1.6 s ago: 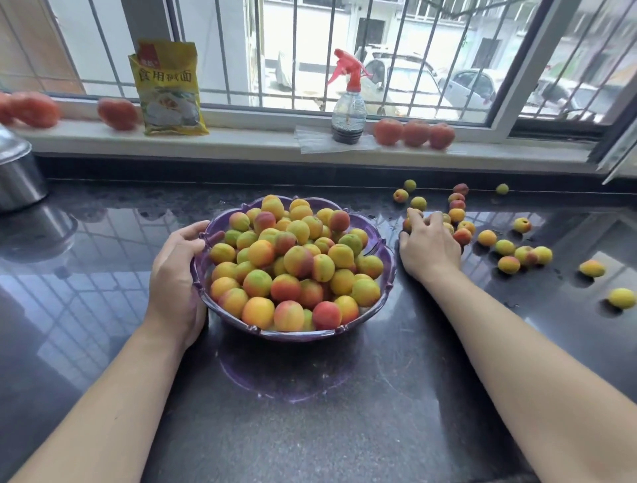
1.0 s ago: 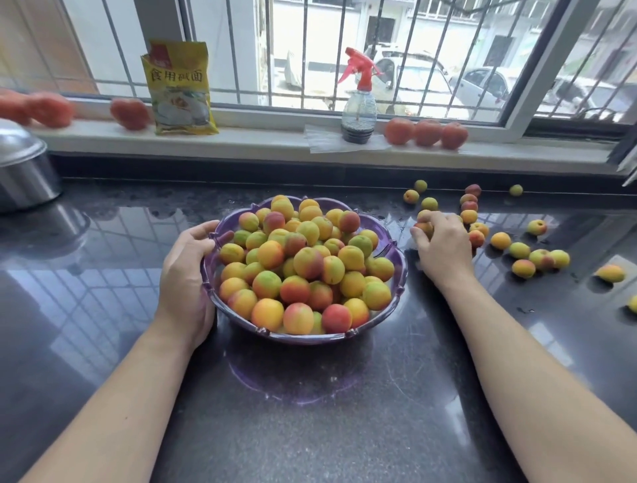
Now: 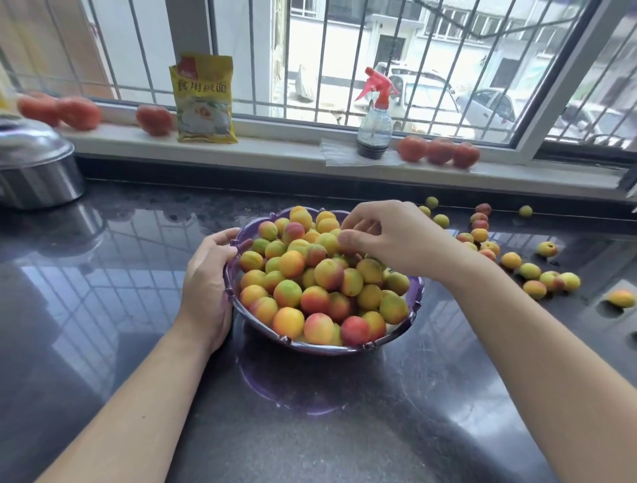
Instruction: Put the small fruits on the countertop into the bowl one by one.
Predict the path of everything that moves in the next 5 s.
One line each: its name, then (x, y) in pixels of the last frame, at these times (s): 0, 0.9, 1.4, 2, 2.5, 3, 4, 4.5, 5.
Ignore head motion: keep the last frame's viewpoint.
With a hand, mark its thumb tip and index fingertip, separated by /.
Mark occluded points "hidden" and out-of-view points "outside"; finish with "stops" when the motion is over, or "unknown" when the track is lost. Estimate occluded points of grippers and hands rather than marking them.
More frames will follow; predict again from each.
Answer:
yellow-green blushed apricot: (339, 237) (350, 247) stops
yellow-green apricot: hidden hidden (454, 243) (367, 235) (362, 242) stops
yellow-red apricot: (437, 234) (437, 234) (437, 234) hidden hidden (437, 234) (372, 197) (319, 221) (320, 221)
right hand: (339, 229)/(341, 229) (440, 256)/(441, 234) (452, 242)/(455, 238) (368, 233)/(367, 225) (423, 213)/(406, 207) (440, 244)/(441, 223) (369, 203)/(363, 183) (308, 214)/(310, 207) (424, 216)/(416, 219)

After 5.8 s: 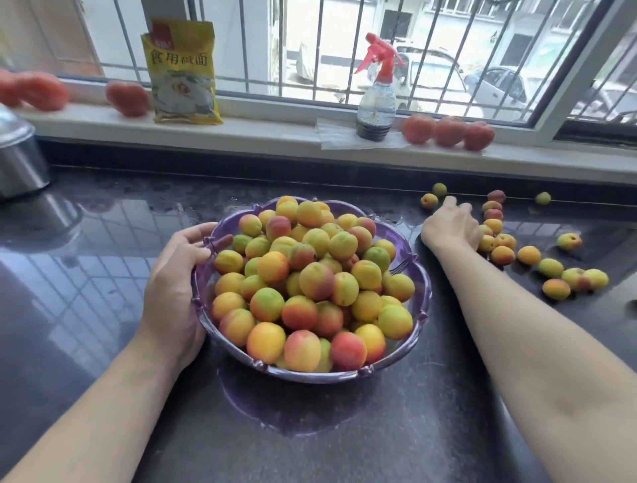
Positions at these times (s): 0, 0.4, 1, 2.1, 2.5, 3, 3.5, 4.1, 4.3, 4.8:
purple bowl: (312, 294) (312, 294) (308, 292) (283, 311) (304, 292) (307, 294) (320, 292) stops
green-yellow apricot: hidden (437, 209) (423, 238) (265, 303) (245, 305) (308, 333) stops
left hand: (207, 252)/(222, 232) (209, 254)/(224, 233) (206, 254)/(220, 222) (207, 324)/(175, 256) (186, 230)/(212, 226) (203, 275)/(194, 238) (207, 257)/(205, 232) (206, 245)/(227, 234) (209, 249)/(232, 235) (208, 245)/(223, 235)
right hand: (440, 216)/(450, 205) (430, 206)/(443, 203) (421, 251)/(419, 214) (226, 293)/(224, 271) (223, 324)/(226, 298) (484, 262)/(470, 251) (496, 283)/(495, 265) (503, 264)/(503, 255) (503, 266)/(508, 254) (496, 251)/(504, 232)

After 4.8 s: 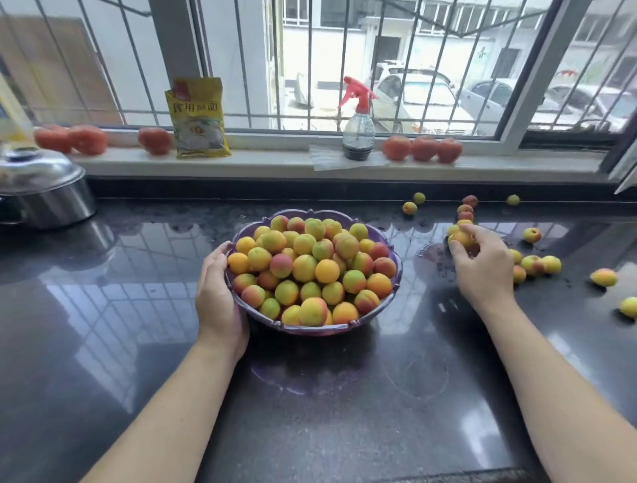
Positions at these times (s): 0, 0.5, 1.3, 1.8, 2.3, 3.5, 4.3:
orange-red apricot: (461, 241) (282, 284) (271, 306) (290, 301) stops
green-orange apricot: (409, 208) (409, 208) (409, 208) (409, 208) (410, 202) (299, 285) (318, 283)
right hand: (456, 243)/(462, 227) (280, 292)/(273, 266) (265, 290)/(269, 271) (408, 227)/(408, 212) (408, 206)/(411, 204) (289, 281)/(280, 265) (463, 258)/(463, 247)

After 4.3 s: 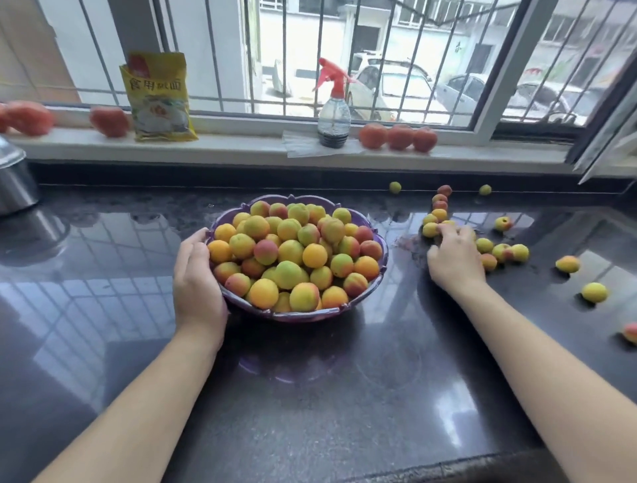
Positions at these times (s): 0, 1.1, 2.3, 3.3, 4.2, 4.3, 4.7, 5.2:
yellow apricot: (431, 230) (388, 207) (319, 271) stops
orange-yellow apricot: (487, 262) (487, 262) (487, 262) hidden (358, 277) (345, 284) (333, 291) (336, 294)
right hand: (437, 248)/(437, 236) (387, 211)/(388, 196) (337, 248)/(327, 232) (473, 250)/(476, 245) (351, 273)/(352, 269) (337, 282)/(339, 279) (321, 285)/(332, 287) (452, 245)/(447, 238)

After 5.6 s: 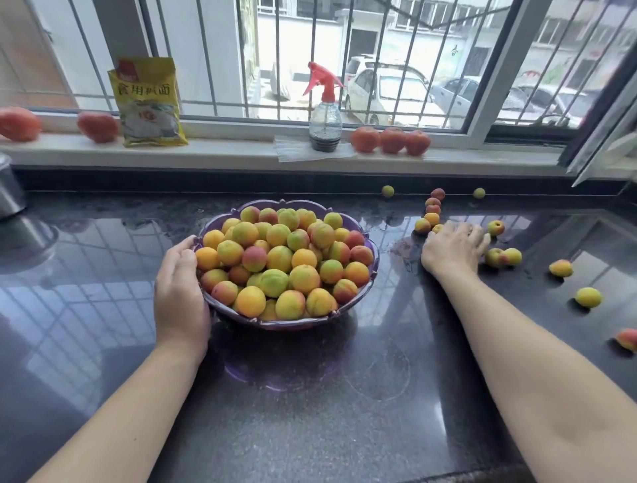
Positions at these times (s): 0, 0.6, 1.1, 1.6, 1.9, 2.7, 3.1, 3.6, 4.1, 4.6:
golden apricot: (439, 229) (441, 224) (286, 237) (270, 257) (275, 253) stops
green-red apricot: (422, 226) (422, 226) (422, 226) (422, 226) (422, 226) (414, 229) (410, 230) (288, 215) (263, 232) (267, 230)
right hand: (439, 234)/(453, 230) (437, 229)/(447, 217) (295, 235)/(281, 210) (272, 257)/(266, 245) (277, 248)/(270, 225) (417, 228)/(418, 219) (407, 228)/(416, 228) (287, 216)/(280, 199) (253, 235)/(259, 225) (389, 199)/(378, 197)

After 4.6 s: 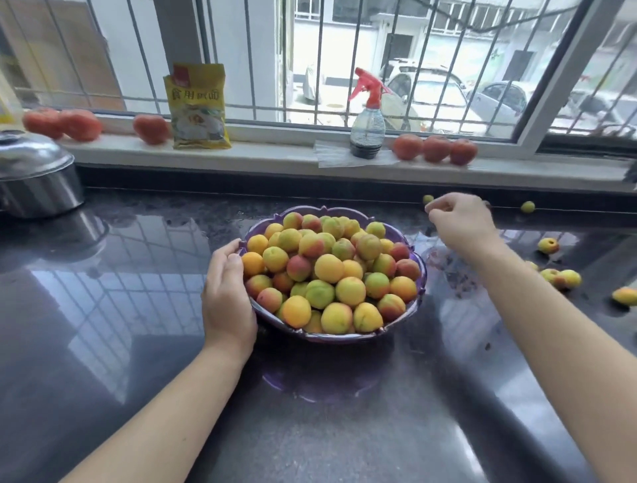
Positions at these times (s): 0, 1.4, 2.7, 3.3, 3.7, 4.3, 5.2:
red and orange apricot: hidden hidden hidden hidden (470, 230) (411, 245) (394, 256)
left hand: (232, 254)/(246, 239) (235, 258)/(247, 241) (235, 253)/(248, 236) (258, 216)/(288, 224) (258, 223)/(299, 226) (260, 223)/(299, 227) (259, 223)/(292, 226)
right hand: (436, 212)/(424, 209) (411, 173)/(405, 169) (435, 204)/(426, 201) (475, 251)/(473, 233) (469, 240)/(468, 230) (413, 237)/(404, 239) (429, 222)/(423, 224)

